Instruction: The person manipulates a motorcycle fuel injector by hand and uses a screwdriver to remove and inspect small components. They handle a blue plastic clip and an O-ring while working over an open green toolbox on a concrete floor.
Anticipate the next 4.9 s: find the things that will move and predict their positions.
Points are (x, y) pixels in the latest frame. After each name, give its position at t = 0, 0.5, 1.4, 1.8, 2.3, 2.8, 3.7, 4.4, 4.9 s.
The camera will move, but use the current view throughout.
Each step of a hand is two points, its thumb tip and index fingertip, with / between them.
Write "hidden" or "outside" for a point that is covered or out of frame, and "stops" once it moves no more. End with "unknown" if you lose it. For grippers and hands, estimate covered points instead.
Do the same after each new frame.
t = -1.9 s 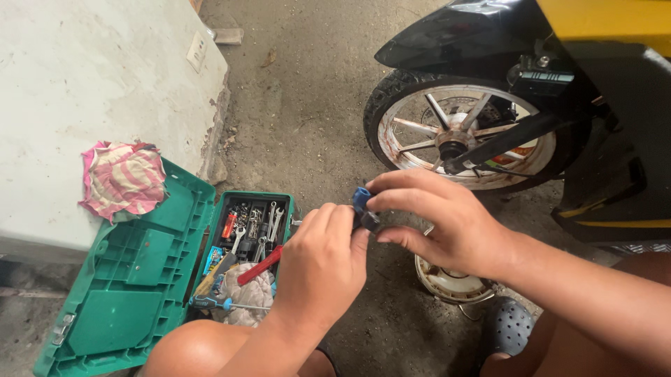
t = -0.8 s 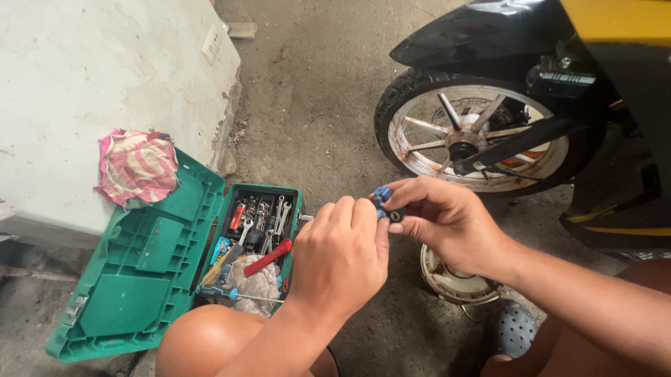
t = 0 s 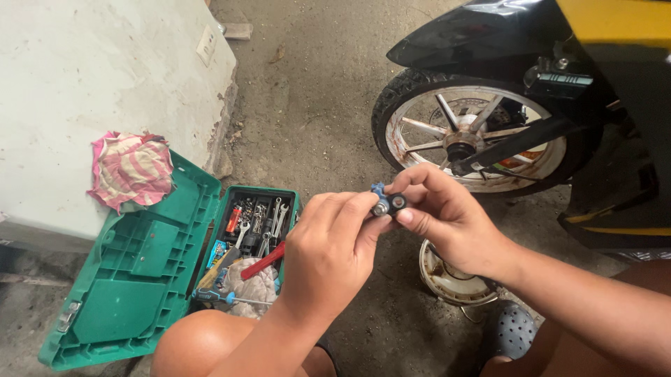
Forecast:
blue and black fuel injector: (385, 201) (383, 204) (405, 197) (408, 193) (400, 191) (404, 217) (404, 218) (412, 223) (413, 222)
left hand: (387, 216)/(373, 196) (383, 215)/(373, 196) (411, 199)/(398, 190) (420, 203)/(402, 181) (406, 209)/(384, 172) (403, 238)/(396, 184) (398, 231)/(400, 200) (409, 234)/(406, 205) (416, 231)/(408, 201)
right hand: (402, 215)/(395, 193) (386, 223)/(394, 200) (413, 214)/(416, 194) (412, 209)/(418, 190) (413, 223)/(408, 168) (420, 221)/(408, 200) (409, 212)/(401, 210) (408, 200)/(415, 213) (410, 197)/(413, 211)

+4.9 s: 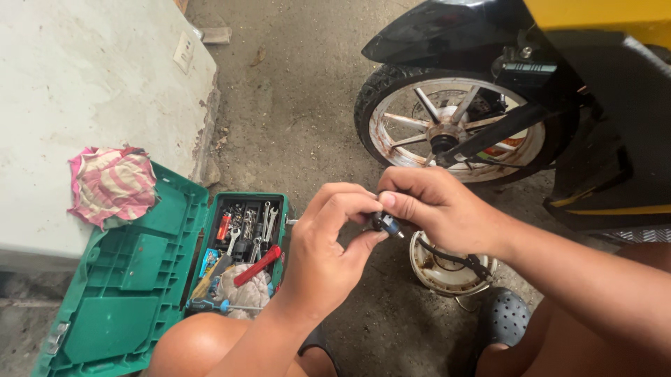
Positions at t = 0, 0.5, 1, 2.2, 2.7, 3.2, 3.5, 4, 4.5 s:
blue and black fuel injector: (385, 222) (371, 204) (363, 194) (376, 164) (377, 169) (374, 185) (381, 212) (385, 213) (368, 198)
left hand: (388, 231)/(376, 202) (374, 215)/(366, 180) (360, 202)/(355, 180) (369, 160)/(366, 178) (369, 152)/(366, 171) (362, 177)/(364, 189) (369, 210)/(366, 210) (368, 212)/(355, 218) (359, 199)/(350, 204)
right hand: (381, 197)/(387, 211) (378, 208)/(384, 202) (368, 202)/(386, 218) (379, 170)/(388, 187) (379, 164)/(387, 189) (386, 198)/(357, 168) (389, 228)/(366, 194) (380, 231)/(375, 204) (404, 213)/(398, 193)

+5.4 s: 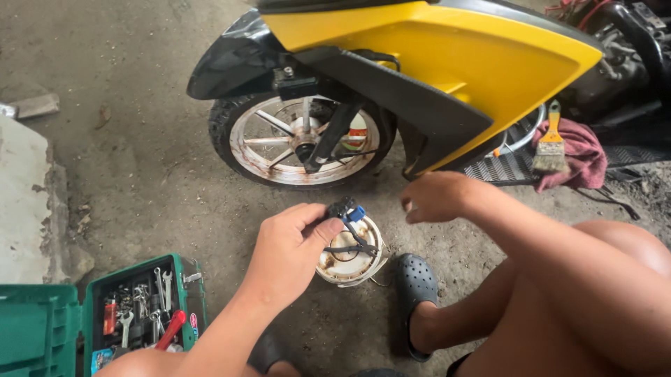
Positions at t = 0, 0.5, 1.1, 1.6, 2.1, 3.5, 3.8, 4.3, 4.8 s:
blue and black fuel injector: (344, 212) (309, 193) (141, 225) (50, 283) (56, 274) (194, 203) (151, 209) (62, 227) (66, 230)
flathead screwdriver with blue and black handle: outside outside outside outside outside (219, 226) (202, 229) (254, 228) (256, 240)
left hand: (336, 225)/(331, 221) (305, 207)/(297, 196) (138, 236)/(129, 235) (47, 294)/(48, 298) (56, 283)/(54, 288) (205, 209)/(220, 206) (165, 221)/(184, 220) (76, 246)/(95, 233) (89, 241)/(93, 233)
right hand: (409, 221)/(406, 208) (428, 207)/(427, 199) (249, 266)/(250, 258) (192, 334)/(188, 325) (183, 355)/(191, 352) (171, 131)/(163, 133) (216, 286)/(196, 213) (311, 251)/(261, 208) (317, 255)/(266, 213)

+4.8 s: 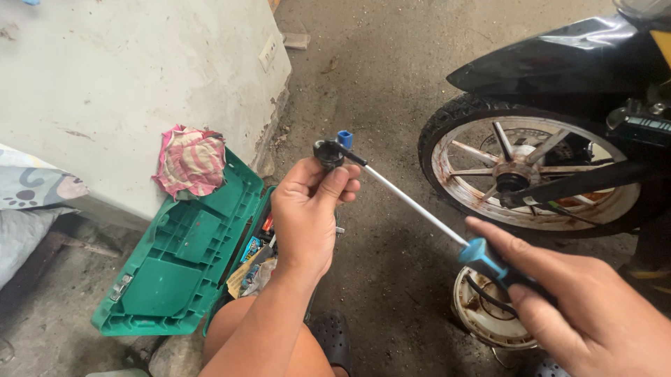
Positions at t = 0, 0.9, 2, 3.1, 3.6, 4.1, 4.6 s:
blue and black fuel injector: (333, 152) (336, 155) (329, 161) (326, 162) (332, 186) (338, 227) (348, 226)
flathead screwdriver with blue and black handle: (468, 246) (469, 241) (440, 260) (438, 260) (498, 221) (498, 246) (487, 254)
left hand: (343, 169)/(345, 164) (329, 168)/(347, 172) (301, 156)/(321, 183) (300, 157)/(322, 183) (324, 165)/(314, 210) (334, 190)/(320, 241) (342, 192)/(329, 239)
right hand: (518, 297)/(477, 224) (491, 278)/(465, 227) (463, 288)/(439, 263) (461, 296)/(448, 257) (503, 249)/(484, 208) (510, 273)/(479, 235) (491, 279)/(454, 236)

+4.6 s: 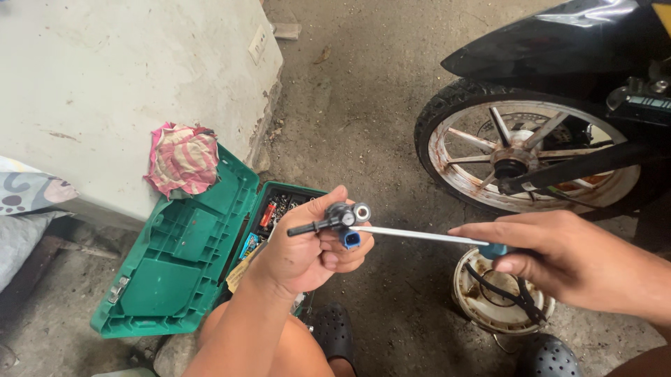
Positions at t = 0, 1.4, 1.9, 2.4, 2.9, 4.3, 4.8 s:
blue and black fuel injector: (342, 221) (343, 206) (347, 197) (337, 196) (342, 193) (334, 163) (337, 165)
flathead screwdriver with blue and black handle: (483, 244) (467, 230) (467, 236) (464, 239) (471, 246) (435, 263) (433, 272)
left hand: (334, 186)/(322, 235) (328, 173)/(335, 219) (333, 175)/(329, 219) (328, 173)/(324, 220) (329, 174)/(329, 222) (309, 168)/(337, 179) (316, 167)/(340, 183)
right hand: (488, 269)/(450, 227) (464, 256)/(464, 218) (469, 253)/(455, 229) (457, 262)/(452, 231) (475, 267)/(460, 254) (437, 276)/(421, 252) (442, 269)/(416, 279)

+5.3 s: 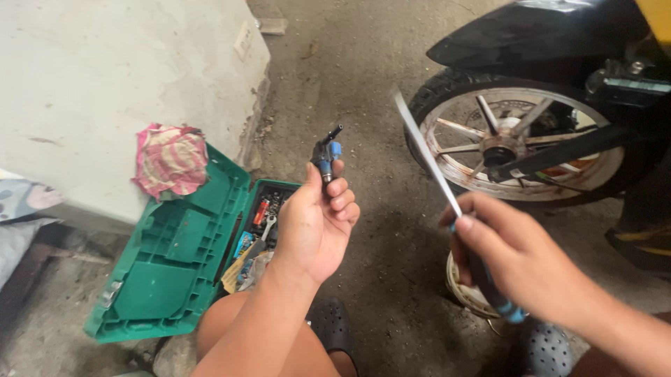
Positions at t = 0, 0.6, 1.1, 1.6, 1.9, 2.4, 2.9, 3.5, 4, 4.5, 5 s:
blue and black fuel injector: (326, 157) (423, 190) (431, 187) (430, 196) (432, 199) (428, 193) (427, 194) (417, 194) (419, 201) stops
flathead screwdriver with blue and black handle: (460, 218) (468, 171) (470, 167) (464, 175) (464, 175) (465, 176) (465, 177) (466, 183) (463, 187) stops
left hand: (310, 163)/(338, 167) (399, 189)/(433, 215) (419, 208)/(438, 239) (433, 221)/(413, 170) (434, 220)/(422, 187) (421, 210)/(414, 172) (426, 213)/(422, 171) (418, 209)/(409, 182) (416, 214)/(407, 192) (404, 211)/(410, 193) (413, 211)/(410, 191)
right hand: (459, 223)/(444, 226) (439, 190)/(445, 175) (452, 180)/(447, 173) (451, 183)/(440, 178) (449, 187)/(439, 179) (448, 186)/(438, 177) (447, 184)/(440, 177) (445, 194)/(436, 183) (439, 205)/(429, 188) stops

